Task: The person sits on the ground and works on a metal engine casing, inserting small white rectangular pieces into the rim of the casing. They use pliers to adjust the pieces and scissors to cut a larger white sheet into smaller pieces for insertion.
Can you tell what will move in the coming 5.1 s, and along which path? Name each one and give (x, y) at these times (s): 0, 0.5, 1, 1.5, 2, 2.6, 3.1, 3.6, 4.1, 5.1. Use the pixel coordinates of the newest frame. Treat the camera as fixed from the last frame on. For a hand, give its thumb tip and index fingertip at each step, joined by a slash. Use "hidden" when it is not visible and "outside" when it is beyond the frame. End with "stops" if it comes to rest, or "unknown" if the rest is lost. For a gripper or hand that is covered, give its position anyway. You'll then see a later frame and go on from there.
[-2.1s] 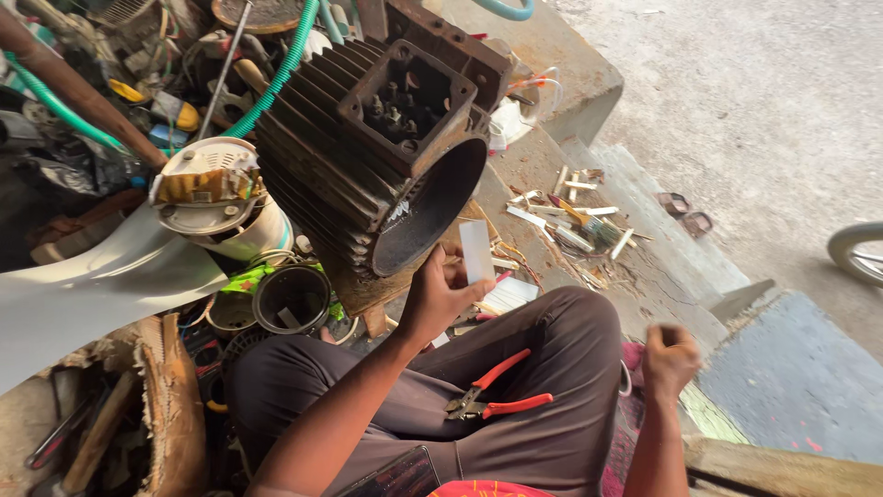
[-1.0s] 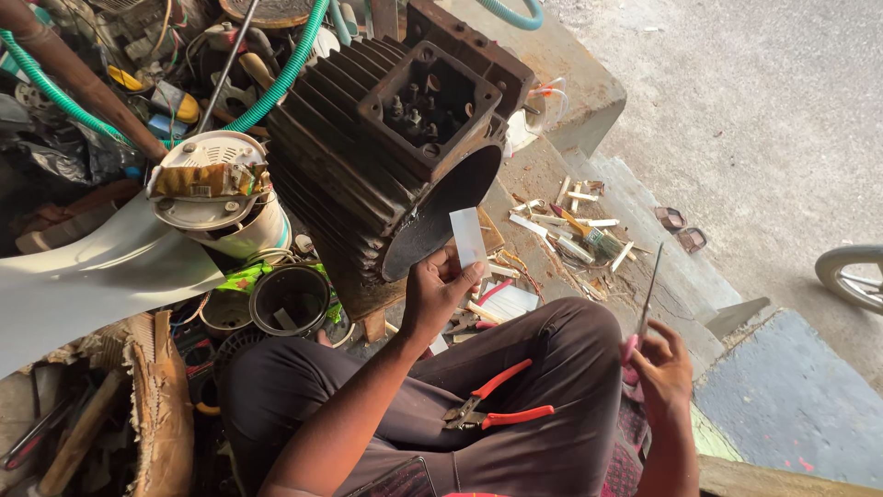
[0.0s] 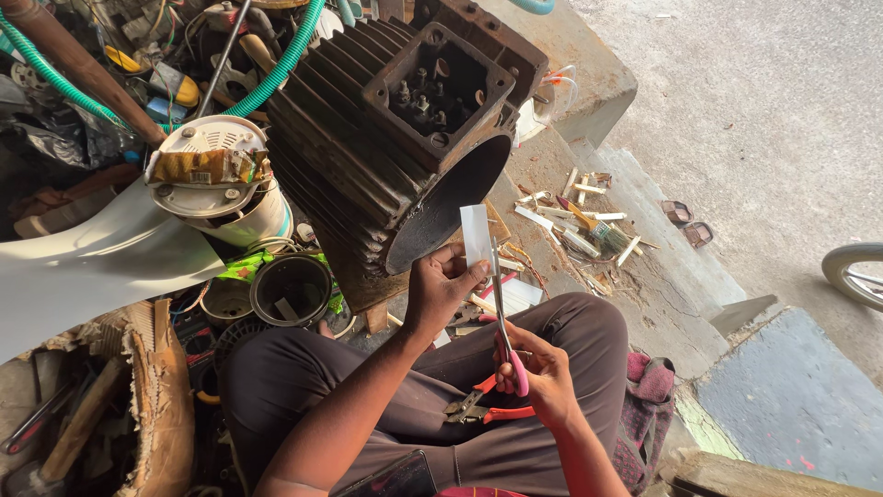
small white rectangular piece: (476, 236) (478, 240) (478, 242) (482, 246) (488, 256) (494, 268) (483, 259) (490, 288) (491, 283) (468, 253)
pink-handled scissors: (505, 331) (504, 335) (503, 337) (503, 337) (505, 337) (508, 331) (507, 331) (522, 299) (530, 287) (496, 346)
left hand: (487, 266)/(485, 254) (489, 270)/(487, 257) (487, 272)/(486, 256) (490, 276)/(491, 260) (494, 288)/(497, 270) (500, 298)/(503, 282) (488, 284)/(493, 265) (480, 289)/(498, 281) (467, 276)/(467, 248) (479, 271)/(478, 263)
right hand: (497, 363)/(494, 320) (498, 367)/(496, 324) (497, 371)/(497, 327) (496, 366)/(497, 326) (499, 363)/(498, 323) (501, 356)/(500, 318) (499, 357)/(503, 317) (508, 327)/(514, 291) (503, 314)/(524, 283) (489, 381)/(491, 326)

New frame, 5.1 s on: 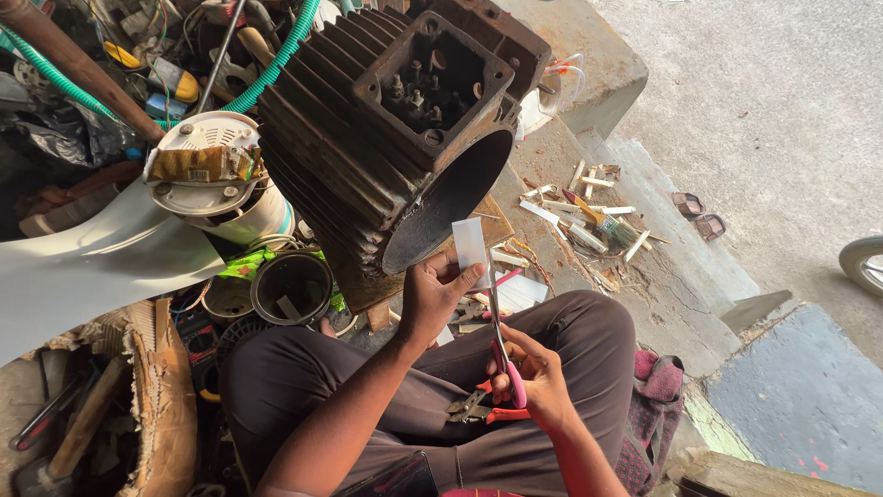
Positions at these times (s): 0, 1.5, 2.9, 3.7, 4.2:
small white rectangular piece: (470, 250) (473, 252) (484, 268) (478, 278) (483, 286)
left hand: (481, 268)/(481, 260) (485, 272)/(482, 258) (493, 287)/(492, 265) (488, 259)/(484, 267) (491, 267)/(492, 272)

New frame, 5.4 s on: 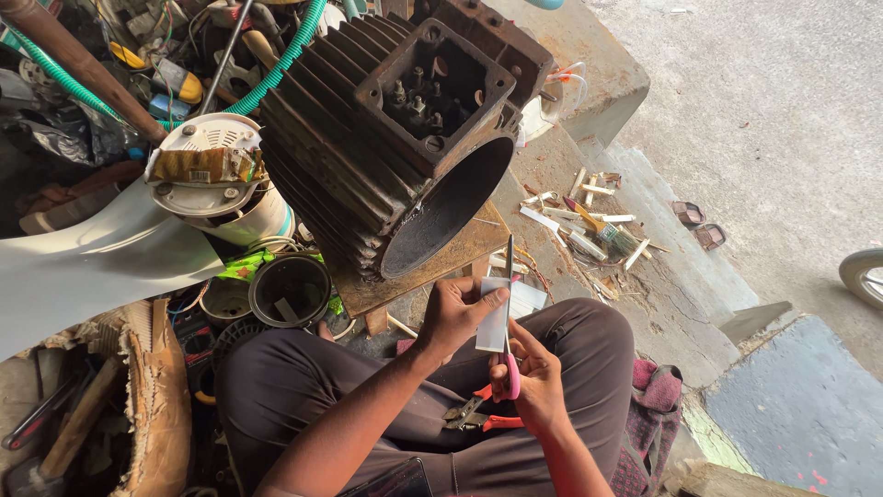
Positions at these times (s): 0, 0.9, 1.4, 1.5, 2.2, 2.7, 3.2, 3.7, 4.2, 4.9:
small white rectangular piece: (493, 313) (475, 285) (521, 293) (512, 293) (499, 304) (493, 304) (475, 275) hidden hidden hidden
left hand: (505, 295)/(503, 299) (464, 260)/(482, 260) (508, 300)/(513, 294) (508, 300)/(515, 289) (489, 293)/(488, 284) (494, 292)/(496, 291) (471, 271)/(476, 268) (458, 307)/(441, 286) (435, 290)/(422, 281) (437, 283)/(421, 279)
right hand: (494, 368)/(504, 316) (600, 382)/(606, 375) (552, 309)/(550, 297) (526, 298)/(524, 292) (519, 307)/(518, 308) (495, 309)/(501, 292) (483, 298)/(482, 265) (439, 210)/(442, 196) (440, 198)/(442, 185) (446, 204)/(444, 189)

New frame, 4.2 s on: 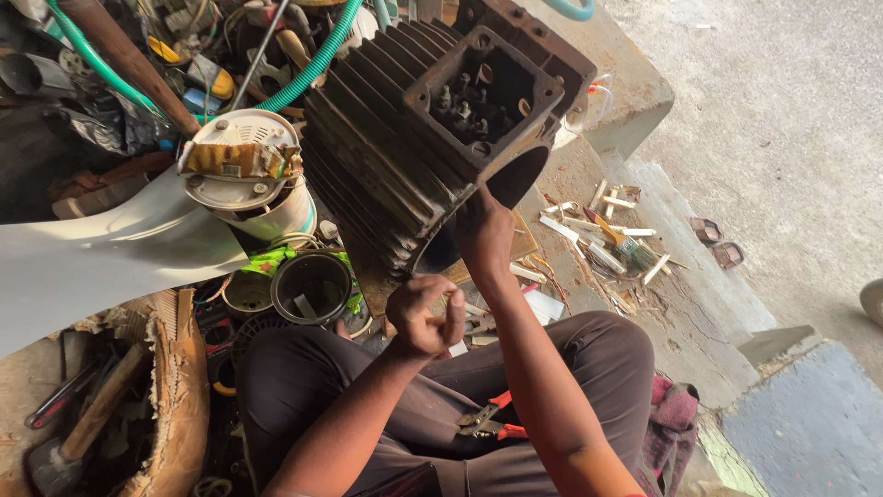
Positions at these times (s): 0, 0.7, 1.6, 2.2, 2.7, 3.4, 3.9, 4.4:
left hand: (456, 295)/(445, 285) (458, 288)/(444, 282) (461, 286)/(446, 280) (327, 252)/(299, 236) (322, 103)/(336, 99) (355, 118)/(368, 117) (352, 126)/(365, 125) (355, 128)/(368, 126)
right hand: (462, 203)/(465, 190) (468, 209)/(467, 195) (469, 217)/(477, 217) (462, 217)/(460, 206) (446, 219)/(444, 205) (449, 225)/(451, 212) stops

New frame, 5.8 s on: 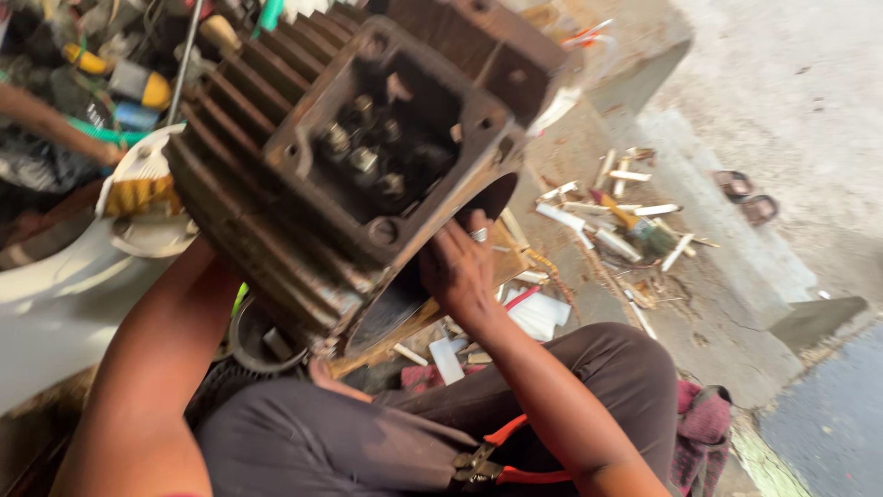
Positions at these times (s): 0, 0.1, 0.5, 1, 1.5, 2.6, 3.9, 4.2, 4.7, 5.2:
left hand: (306, 135)/(324, 129) (304, 133)/(322, 128) (310, 129)/(326, 123) (306, 133)/(324, 128) (291, 132)/(309, 126) (110, 434)/(115, 424) (230, 423)/(215, 414) (222, 416)/(211, 417) (227, 421)/(212, 421) (161, 426)/(146, 430)
right hand: (422, 241)/(419, 220) (423, 241)/(420, 221) (423, 240)/(421, 231) (424, 243)/(424, 233) (444, 228)/(450, 229) (495, 197)/(494, 209) (494, 189)/(496, 172) (492, 188)/(500, 191) (504, 188)/(503, 203) (491, 192)/(494, 207)

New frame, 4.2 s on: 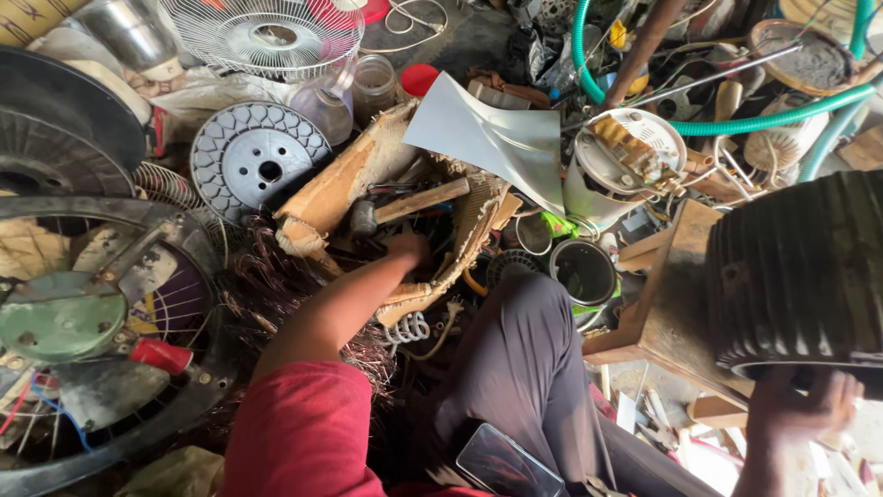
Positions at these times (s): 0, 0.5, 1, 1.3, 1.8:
left hand: (434, 262)/(424, 254) (434, 267)/(423, 256) (420, 231)/(408, 223) (401, 211)/(402, 190) (424, 237)/(422, 234)
right hand: (796, 361)/(799, 369) (797, 371)/(785, 378) (786, 361)/(775, 371) (780, 372)/(781, 377) (701, 391)/(711, 388)

